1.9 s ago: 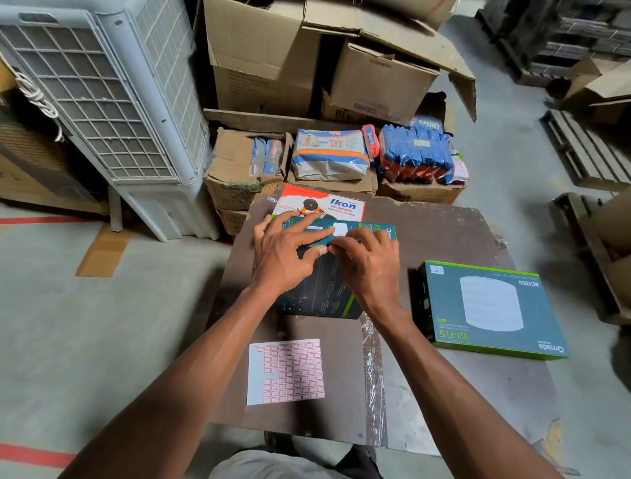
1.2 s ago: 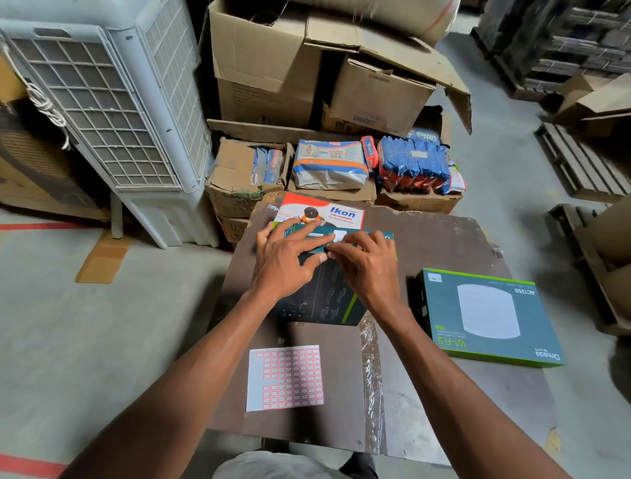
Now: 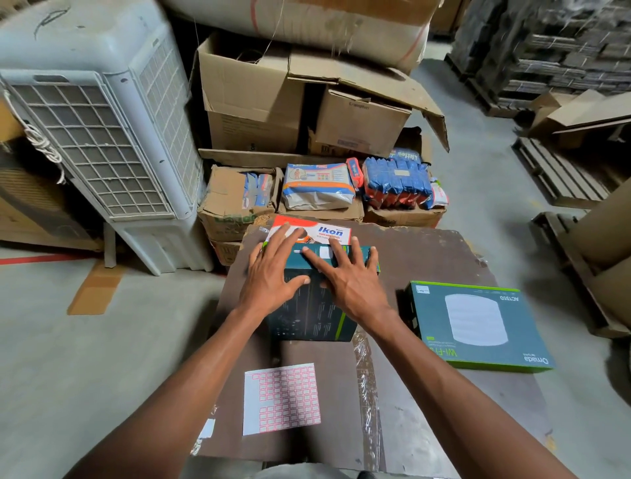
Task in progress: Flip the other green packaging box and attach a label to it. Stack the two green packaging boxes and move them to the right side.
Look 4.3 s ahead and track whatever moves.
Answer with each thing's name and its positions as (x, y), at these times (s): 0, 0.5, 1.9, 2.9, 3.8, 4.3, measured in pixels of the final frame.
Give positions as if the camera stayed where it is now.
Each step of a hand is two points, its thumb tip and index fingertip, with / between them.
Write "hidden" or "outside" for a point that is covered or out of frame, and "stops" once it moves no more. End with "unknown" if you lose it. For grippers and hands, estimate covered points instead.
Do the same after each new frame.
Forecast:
green Omada Wi-Fi box: (317, 294) (336, 284) (337, 309) (328, 347) (329, 363) (337, 340)
left hand: (308, 278)/(299, 230) (314, 302)/(289, 268) (310, 287)/(292, 270) (284, 331)/(274, 335) (292, 356)/(280, 329) (308, 345)/(288, 313)
right hand: (320, 275)/(309, 240) (355, 276)/(340, 239) (385, 287)/(383, 295) (364, 336)/(370, 345) (353, 362)/(370, 340) (355, 347)/(375, 321)

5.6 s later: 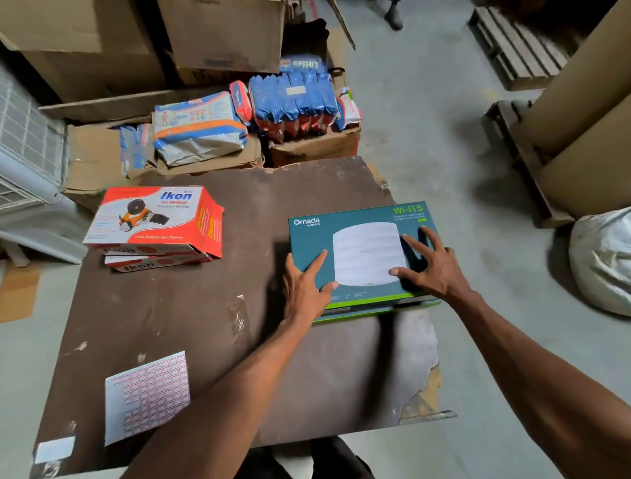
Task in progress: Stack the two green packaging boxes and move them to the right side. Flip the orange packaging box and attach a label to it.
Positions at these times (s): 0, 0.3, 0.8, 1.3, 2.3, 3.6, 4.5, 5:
orange Ikon tape dispenser box: (153, 219) (153, 219) (153, 219) (153, 219) (153, 219) (154, 218) (130, 232) (119, 250)
left hand: (336, 286)/(323, 254) (331, 293)/(320, 263) (321, 291)/(318, 264) (320, 293)/(322, 258) (225, 315)/(219, 281) (154, 272)/(151, 229) (130, 270)/(130, 240) (96, 291)/(58, 250)
right hand: (392, 270)/(406, 237) (391, 276)/(404, 244) (395, 272)/(405, 242) (397, 271)/(405, 242) (260, 300)/(266, 280) (165, 239)/(188, 221) (122, 252)/(127, 228) (87, 293)/(82, 240)

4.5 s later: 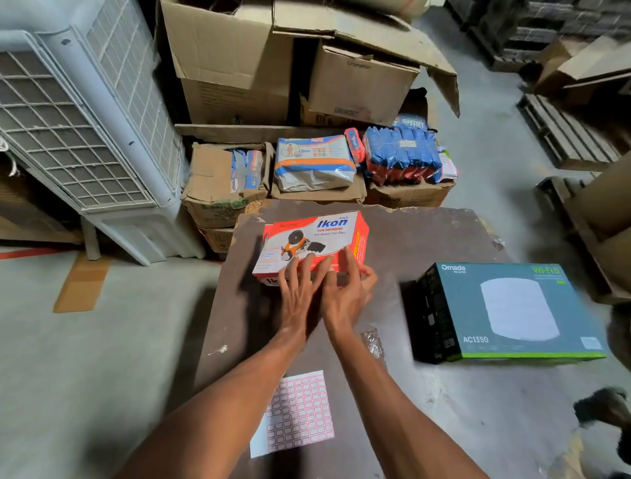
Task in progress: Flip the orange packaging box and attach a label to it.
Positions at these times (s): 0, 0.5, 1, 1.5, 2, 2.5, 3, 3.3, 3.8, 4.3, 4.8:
orange Ikon tape dispenser box: (312, 248) (325, 263) (316, 304) (311, 301) (308, 303) stops
left hand: (319, 283)/(324, 255) (317, 298)/(293, 256) (298, 316)/(292, 275) (301, 301)/(309, 272) (299, 309)/(294, 271) (300, 310)/(287, 265) (302, 311)/(291, 260) (301, 308)/(290, 259) (299, 312)/(291, 266) (303, 311)/(301, 269) (303, 311)/(303, 272)
right hand: (332, 265)/(344, 245) (334, 299)/(344, 251) (341, 309)/(341, 263) (327, 304)/(329, 271) (314, 317)/(326, 269) (325, 319)/(330, 267) (315, 315)/(328, 265) stops

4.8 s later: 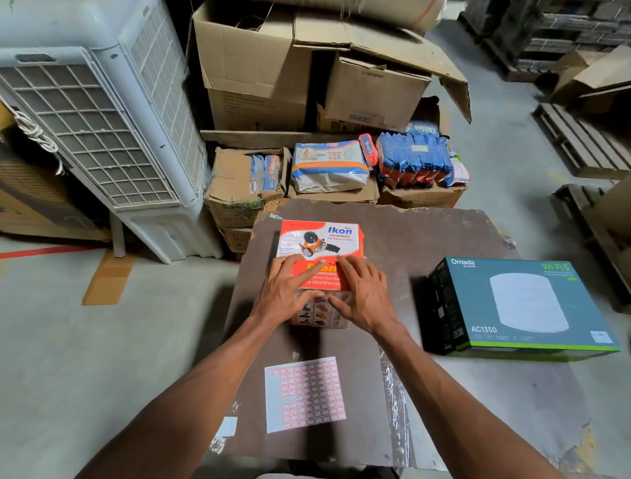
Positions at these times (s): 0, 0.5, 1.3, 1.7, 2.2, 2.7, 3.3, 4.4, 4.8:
right hand: (325, 295)/(341, 256) (311, 364)/(306, 364) (277, 368)/(276, 367) (277, 369)/(276, 363) (283, 370)/(278, 361) (278, 369)/(272, 360) (276, 369)/(275, 362) (327, 288)/(333, 281) (322, 293)/(329, 285)

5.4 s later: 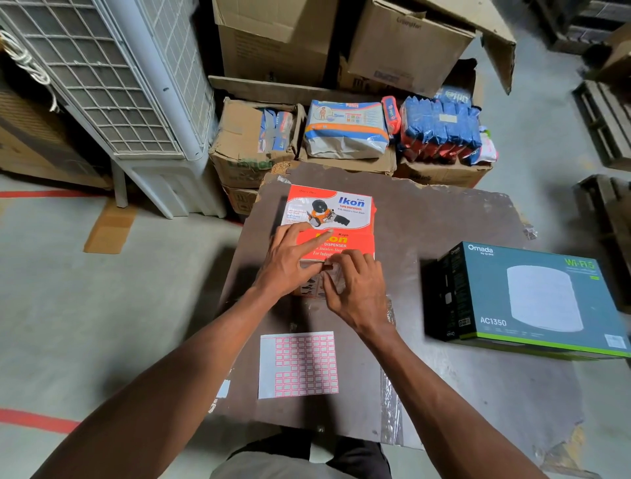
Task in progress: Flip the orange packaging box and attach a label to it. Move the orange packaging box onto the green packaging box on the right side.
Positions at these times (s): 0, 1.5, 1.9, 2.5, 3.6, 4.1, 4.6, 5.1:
orange Ikon tape dispenser box: (332, 261) (332, 262) (332, 261) (328, 261) (331, 277) (342, 287) (351, 294) (344, 299)
left hand: (319, 262)/(326, 228) (320, 264)/(327, 229) (319, 264)/(326, 228) (315, 269)/(313, 212) (335, 284)/(357, 250) (336, 299)/(331, 255) (333, 315)/(332, 273) (319, 286)/(307, 274)
right hand: (324, 276)/(335, 261) (331, 266)/(333, 259) (328, 268)/(330, 258) (329, 279)/(319, 238) (357, 288)/(395, 244) (370, 304)/(378, 272) (375, 276)/(376, 285) (376, 294)/(382, 287)

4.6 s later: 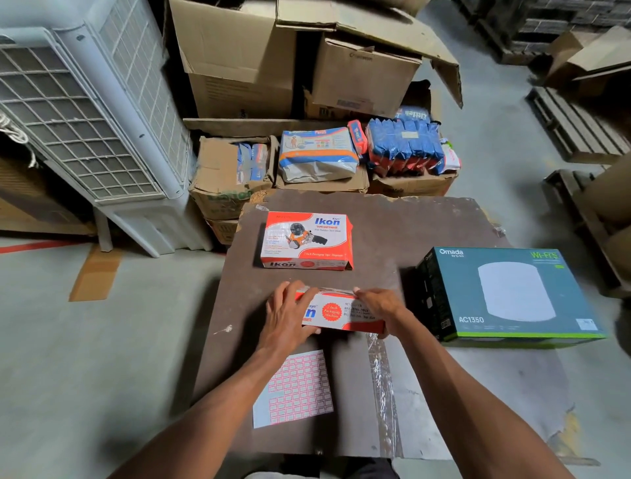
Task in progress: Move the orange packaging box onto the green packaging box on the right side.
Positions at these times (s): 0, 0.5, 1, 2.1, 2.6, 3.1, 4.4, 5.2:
orange Ikon tape dispenser box: (333, 310) (328, 315) (328, 317) (489, 271) (531, 278) (554, 280) (556, 283) (570, 284)
left hand: (318, 333)/(313, 291) (301, 306)/(290, 296) (313, 320)/(297, 294) (466, 292)/(445, 264) (509, 297)/(492, 271) (532, 303)/(518, 268) (529, 304)/(511, 272) (448, 307)/(427, 276)
right hand: (354, 290)/(356, 298) (357, 307)/(363, 300) (336, 322)/(354, 297) (498, 290)/(501, 259) (541, 295)/(538, 266) (564, 297)/(560, 268) (569, 298)/(560, 268) (485, 298)/(485, 271)

